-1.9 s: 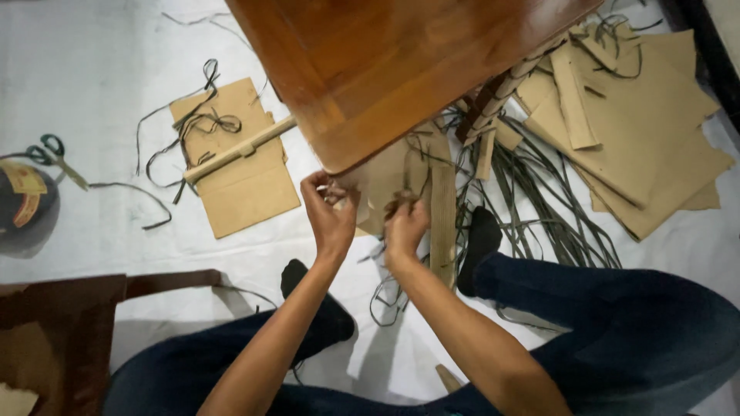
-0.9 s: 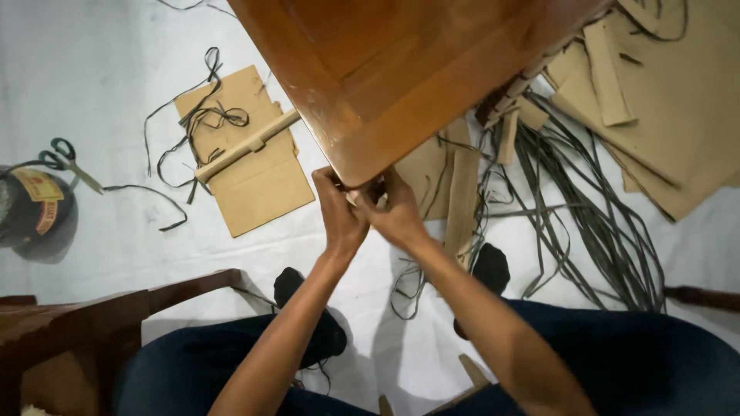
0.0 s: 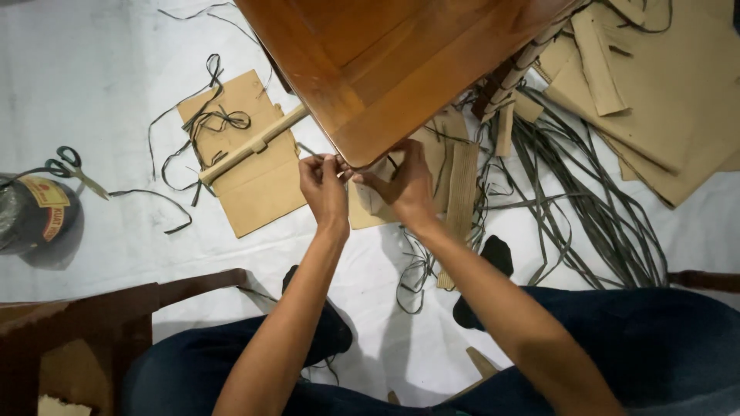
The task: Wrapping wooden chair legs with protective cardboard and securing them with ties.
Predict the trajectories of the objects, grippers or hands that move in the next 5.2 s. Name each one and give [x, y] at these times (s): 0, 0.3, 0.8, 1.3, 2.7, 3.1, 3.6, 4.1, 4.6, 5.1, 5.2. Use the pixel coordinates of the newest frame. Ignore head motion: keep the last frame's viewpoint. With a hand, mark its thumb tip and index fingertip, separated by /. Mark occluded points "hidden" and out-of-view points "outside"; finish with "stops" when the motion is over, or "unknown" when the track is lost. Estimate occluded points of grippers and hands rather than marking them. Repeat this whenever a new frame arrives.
short black plastic tie: [340, 169] [352, 179] [365, 203] [365, 191] [378, 193] [370, 179] [371, 173] [366, 174] [371, 177] stops
left hand: [334, 156]/[331, 159] [344, 177]/[341, 179] [357, 200]/[359, 198] [368, 210]/[370, 210] [371, 186]/[372, 190] [345, 178]/[348, 177] [336, 167]/[338, 167] [348, 173]/[346, 171] [362, 180]/[360, 185] [370, 185]/[371, 184] [367, 185]/[371, 185]
right hand: [351, 177]/[390, 148] [355, 177]/[386, 169] [378, 200]/[384, 202] [367, 192]/[373, 193] [373, 192]/[381, 197] [394, 179]/[392, 181] [398, 171]/[395, 174] [381, 179]/[377, 178] [385, 183]/[381, 181] [380, 191]/[377, 197] [375, 194]/[375, 197]

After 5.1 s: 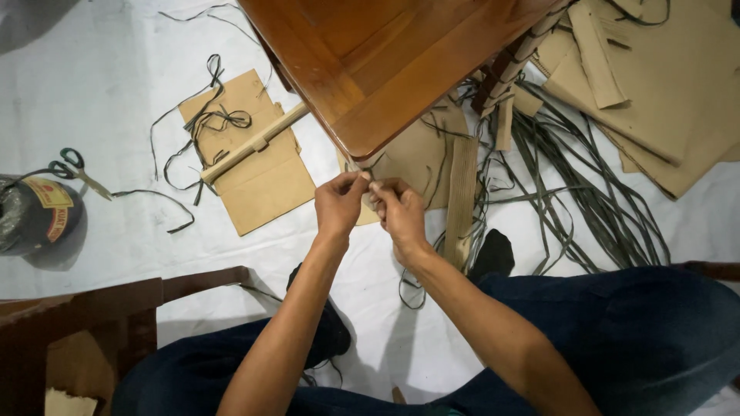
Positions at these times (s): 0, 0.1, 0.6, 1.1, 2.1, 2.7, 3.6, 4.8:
left hand: [367, 179]/[368, 179] [364, 180]/[368, 180] [369, 182]/[368, 183] [369, 182]/[366, 180] [354, 180]/[357, 182] [361, 177]/[357, 175] [356, 175]/[352, 175] [358, 201]/[355, 195]
right hand: [377, 184]/[374, 190] [372, 187]/[372, 190] [367, 191]/[377, 182] [380, 191]/[384, 192] [364, 175]/[363, 172] [360, 173]/[366, 171] [379, 168]/[374, 174] [432, 399]/[432, 402]

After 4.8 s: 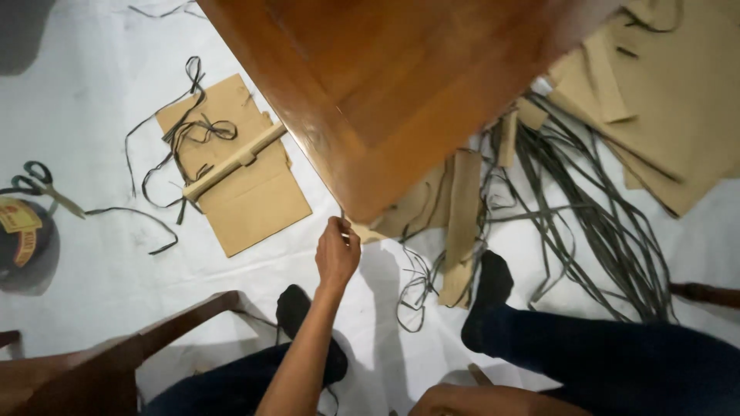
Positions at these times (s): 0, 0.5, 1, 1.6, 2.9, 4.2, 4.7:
short black plastic tie: hidden hidden hidden [399, 291] [364, 200] [356, 228] [359, 229]
left hand: [351, 233]/[348, 226] [354, 245]/[340, 238] [343, 272]/[336, 265] [385, 347]/[388, 344] [328, 192]/[330, 201] [352, 232]/[354, 233] [363, 242]/[361, 241]

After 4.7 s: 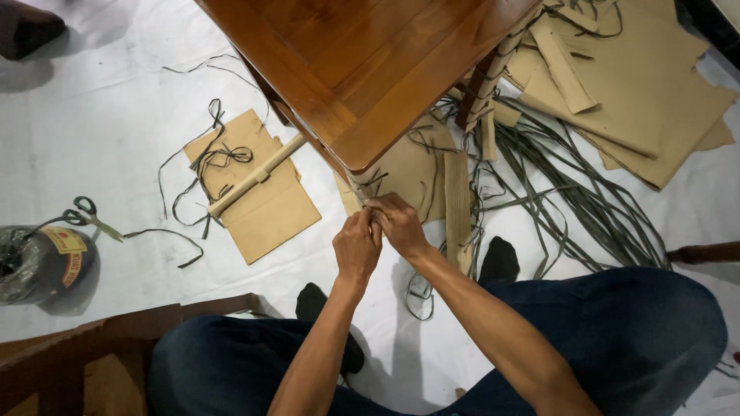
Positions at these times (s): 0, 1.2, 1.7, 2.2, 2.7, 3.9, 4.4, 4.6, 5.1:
left hand: [373, 220]/[372, 220] [359, 210]/[363, 210] [356, 210]/[362, 203] [370, 205]/[362, 208] [370, 203]/[368, 203] [349, 197]/[349, 199] stops
right hand: [372, 207]/[366, 203] [370, 205]/[364, 200] [372, 202]/[375, 199] [375, 207]/[376, 205] [372, 202]/[378, 205] [385, 193]/[384, 197] [382, 192]/[383, 192] [373, 198]/[375, 194] [376, 200]/[375, 200]

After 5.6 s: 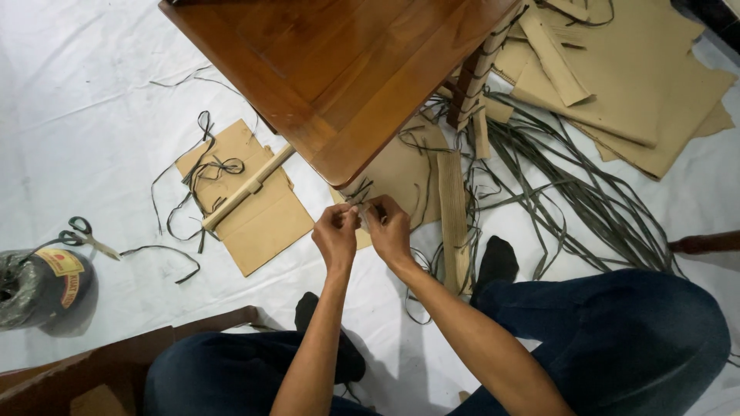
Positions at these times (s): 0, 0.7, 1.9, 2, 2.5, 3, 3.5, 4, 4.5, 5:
right hand: [367, 206]/[366, 208] [364, 218]/[358, 223] [368, 218]/[364, 217] [367, 217]/[364, 216] [366, 215]/[364, 218] [374, 208]/[371, 211] [368, 212]/[370, 203] [370, 212]/[371, 210] [367, 214]/[369, 214] [362, 217]/[360, 222]

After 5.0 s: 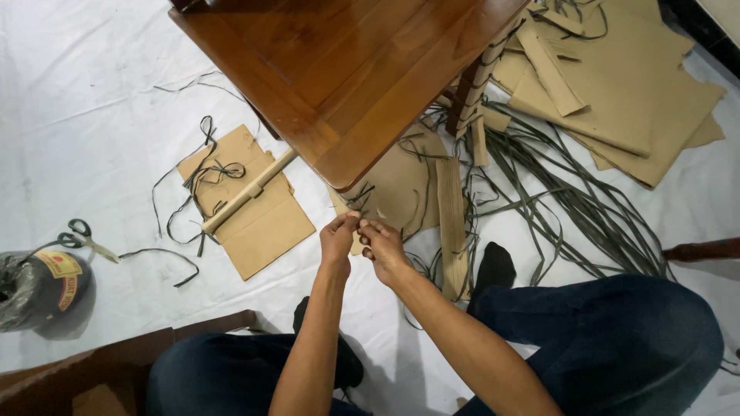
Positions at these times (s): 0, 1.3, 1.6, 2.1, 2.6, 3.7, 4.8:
right hand: [361, 222]/[359, 226] [366, 221]/[364, 220] [368, 218]/[365, 218] [368, 217]/[364, 217] [366, 217]/[364, 218] [368, 215]/[366, 214] [386, 212]/[383, 214]

